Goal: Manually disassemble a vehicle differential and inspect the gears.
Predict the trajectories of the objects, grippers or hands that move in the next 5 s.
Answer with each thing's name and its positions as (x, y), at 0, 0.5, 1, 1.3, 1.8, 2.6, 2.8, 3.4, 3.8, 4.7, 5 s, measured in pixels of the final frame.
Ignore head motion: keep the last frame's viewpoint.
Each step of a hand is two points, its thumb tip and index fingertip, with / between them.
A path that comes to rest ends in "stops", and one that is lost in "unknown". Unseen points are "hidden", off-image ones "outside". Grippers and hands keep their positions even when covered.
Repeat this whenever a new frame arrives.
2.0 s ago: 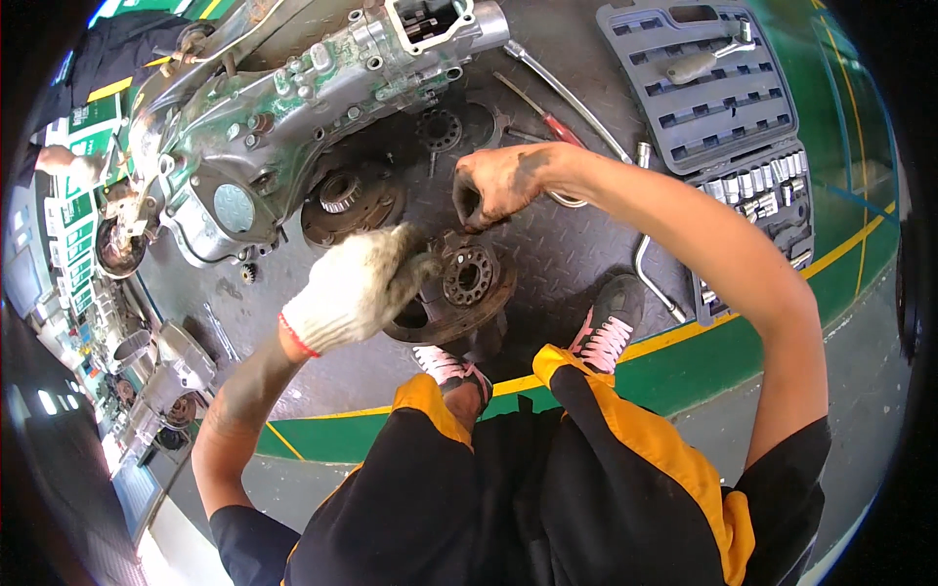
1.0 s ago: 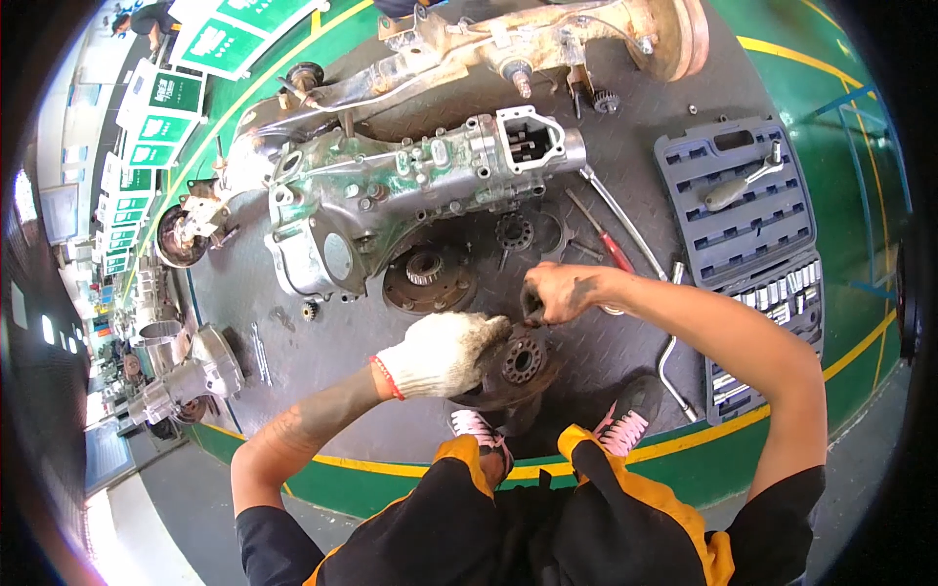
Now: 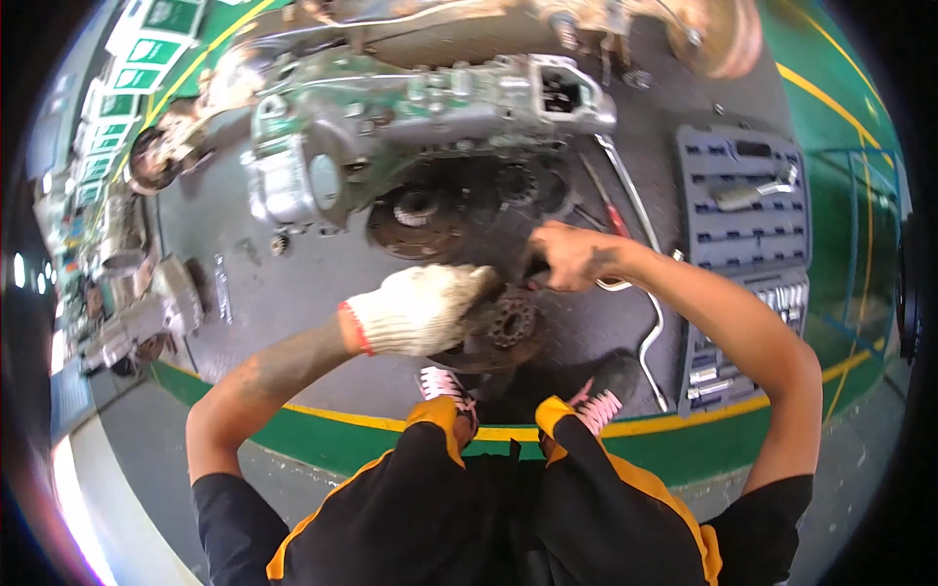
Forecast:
left hand: (488, 316)/(489, 287) (476, 314)/(479, 294) (467, 308)/(479, 288) (477, 309)/(483, 292) (478, 311)/(477, 293) (462, 305)/(461, 290) (484, 310)/(486, 294) (474, 290)/(465, 281) (470, 301)/(476, 278) (464, 296)/(470, 275) (461, 302)/(474, 282)
right hand: (537, 285)/(531, 276) (527, 283)/(523, 271) (528, 276)/(523, 269) (515, 276)/(516, 263) (522, 276)/(513, 271) (522, 276)/(511, 264) (518, 279)/(507, 265) (514, 277)/(509, 267) (527, 276)/(514, 266) (521, 271)/(517, 259) (528, 275)/(525, 267)

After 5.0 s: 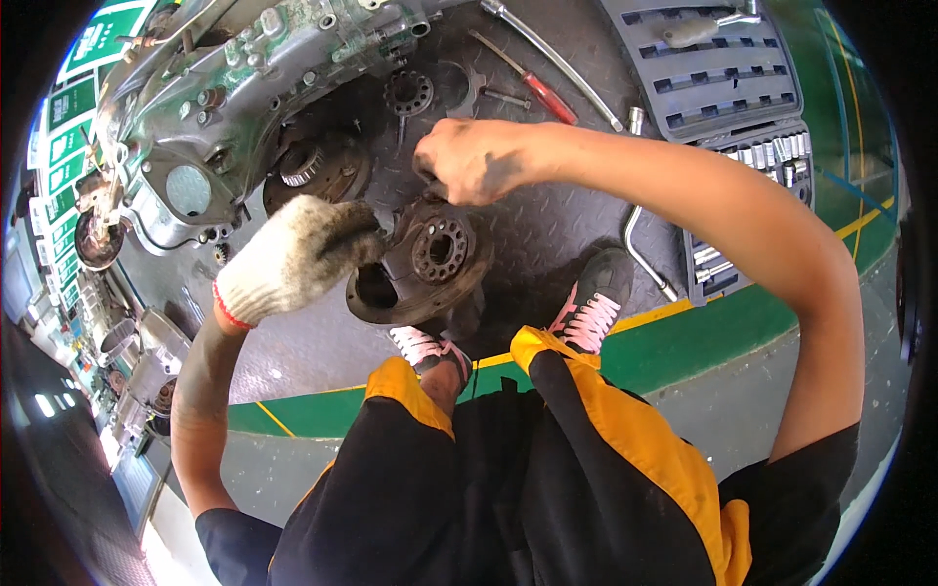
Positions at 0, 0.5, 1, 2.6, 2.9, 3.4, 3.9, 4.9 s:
bearing cap bolt: (434, 190) (452, 186) (438, 194) (445, 187) (458, 177) (439, 188) (431, 185) (440, 186)
left hand: (363, 252)/(375, 222) (378, 242)/(377, 223) (387, 251)/(388, 219) (365, 232)/(368, 206) (359, 241)/(361, 210) (390, 244)/(387, 205) (367, 247)/(378, 226) (397, 232)/(377, 214)
right hand: (451, 188)/(448, 180) (463, 191)/(447, 191) (432, 209)/(429, 185) (459, 185)/(446, 173) (440, 189)/(430, 175) (461, 187)/(437, 175) (413, 195)/(412, 190) (453, 195)/(432, 189)

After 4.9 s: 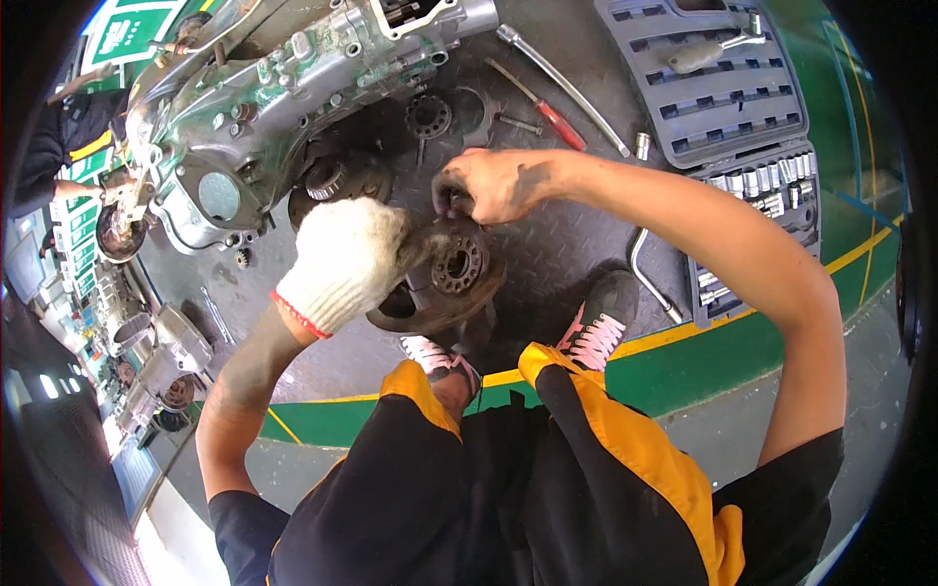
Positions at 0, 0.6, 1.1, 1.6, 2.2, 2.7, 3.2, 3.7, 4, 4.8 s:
arched metal bearing cap: (447, 231) (447, 231) (447, 231) (447, 231) (424, 238) (424, 239) (425, 238) (439, 233) stops
bearing cap bolt: hidden hidden hidden (408, 241) (391, 252) (393, 249) (387, 247) hidden hidden hidden
left hand: (413, 248)/(396, 230) (425, 257)/(420, 241) (399, 264)/(383, 251) (371, 256)/(378, 236) (381, 262)/(397, 228) (382, 263)/(378, 237) (389, 256)/(397, 217) (396, 259)/(401, 235) (407, 256)/(404, 242) (389, 248)/(392, 230)
right hand: (467, 216)/(448, 209) (460, 198)/(450, 182) (432, 219)/(424, 209) (451, 208)/(437, 201) (463, 266)/(413, 237) (450, 263)/(424, 230) (443, 260)/(417, 225) (454, 214)/(435, 202) (450, 211)/(436, 200) (471, 257)/(425, 219)

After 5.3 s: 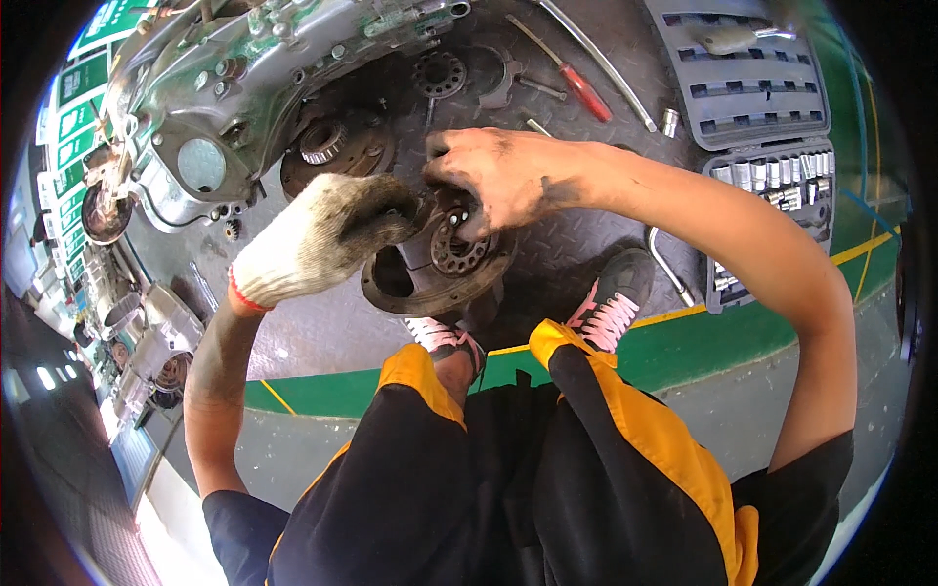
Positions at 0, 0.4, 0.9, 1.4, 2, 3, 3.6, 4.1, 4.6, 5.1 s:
differential ring gear assembly: (336, 151) (336, 151) (336, 151) (336, 151) (336, 151) (336, 151) (346, 157) (364, 165) (427, 166) (416, 179)
rusty differential carrier housing: (438, 268) (439, 269) (434, 269) (434, 268) (459, 279) (447, 279) (420, 271) (420, 271) (420, 271) (462, 278)
arched metal bearing cap: (446, 202) (445, 202) (430, 206) (428, 205) (434, 214) (434, 174) hidden hidden hidden hidden
bearing cap bolt: hidden hidden (391, 199) (379, 217) hidden hidden hidden hidden hidden hidden
left hand: (392, 222)/(412, 204) (375, 221)/(387, 201) (394, 213)/(397, 176) (394, 220)/(396, 215) (463, 264)/(453, 260) (466, 270)/(447, 257) (287, 185)/(302, 165) (305, 167)/(324, 144) (325, 224)/(329, 194) (393, 261)/(421, 246)
right hand: (469, 231)/(436, 183) (472, 232)/(435, 184) (460, 233)/(446, 190) (456, 238)/(443, 199) (428, 221)/(417, 197) (431, 248)/(461, 197) (338, 119)/(357, 141) (348, 129)/(364, 147) (425, 151)/(445, 87) (447, 188)/(409, 108)

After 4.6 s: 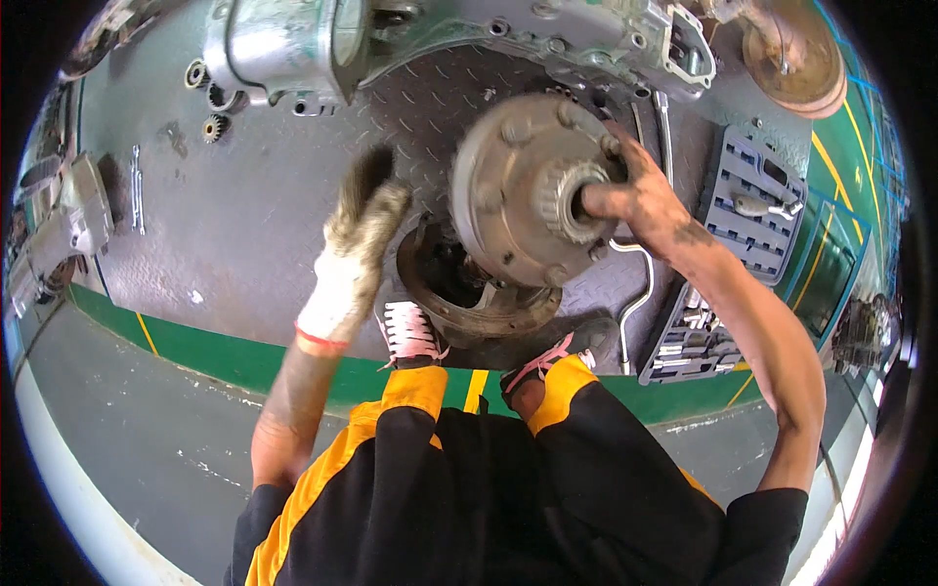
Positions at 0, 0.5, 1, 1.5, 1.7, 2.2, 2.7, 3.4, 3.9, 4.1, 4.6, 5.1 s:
differential ring gear assembly: (536, 192) (527, 199) (529, 237) (572, 254) (569, 260) (566, 263) (574, 264) (582, 274) (579, 277) (577, 278) (601, 325) (578, 368)
rusty differential carrier housing: (475, 296) (489, 299) (502, 318) (535, 306) (530, 312) (523, 319) stops
left hand: (401, 188)/(391, 152) (407, 252)/(431, 245) (433, 305)/(441, 278) (480, 314)/(491, 272) (478, 300)/(476, 261) (510, 217)/(521, 202) (540, 201)/(550, 218) (550, 229)/(550, 234) (547, 232)/(540, 238) (542, 234)/(545, 238) (534, 312)/(521, 258) (523, 335)/(520, 307)
right hand: (576, 191)/(582, 134) (567, 230)/(552, 132) (584, 276)/(541, 173) (616, 284)/(586, 203) (612, 280)/(579, 207) (620, 282)/(575, 207) (605, 220)/(598, 218) (627, 224)/(604, 199) (610, 245)/(553, 283) (610, 234)/(552, 260) (645, 302)/(605, 286) (603, 367)/(600, 314)

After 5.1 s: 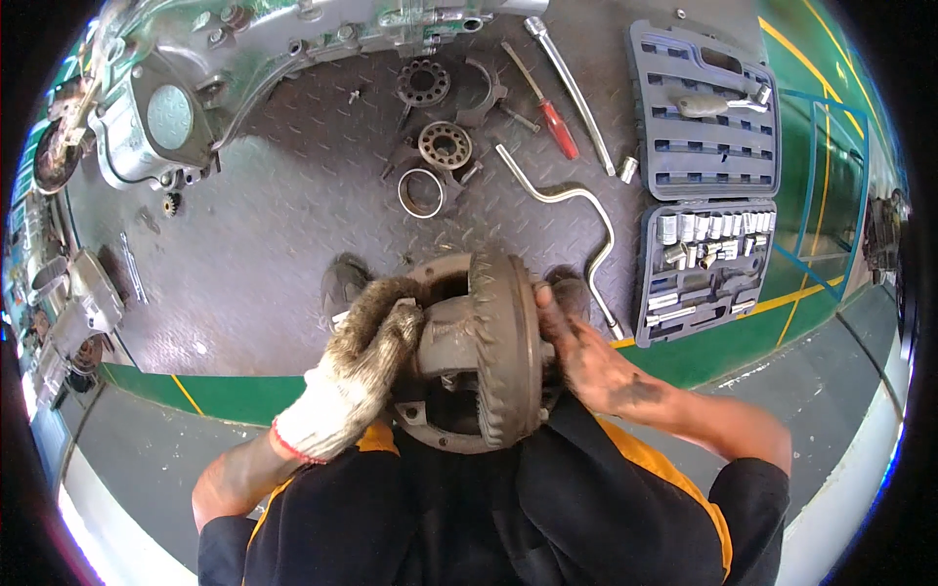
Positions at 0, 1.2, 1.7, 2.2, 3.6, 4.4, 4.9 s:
differential ring gear assembly: (484, 344) (418, 304) (408, 294) (417, 288) (394, 290) stops
perforated bearing adjuster ring: (444, 145) (444, 145) (444, 145) (444, 145) (489, 250) (457, 269) (456, 268)
left hand: (403, 318)/(416, 290) (363, 298)/(372, 292) (390, 330)/(361, 268) (410, 306)/(382, 248) (407, 311)/(369, 244) (406, 310)/(374, 252) (412, 323)/(383, 247)
right hand: (543, 337)/(511, 277) (421, 254)/(441, 274) (432, 251)/(430, 262) (443, 251)/(433, 266) (585, 285)/(496, 218) (454, 305)/(444, 249) (435, 292)/(427, 259)

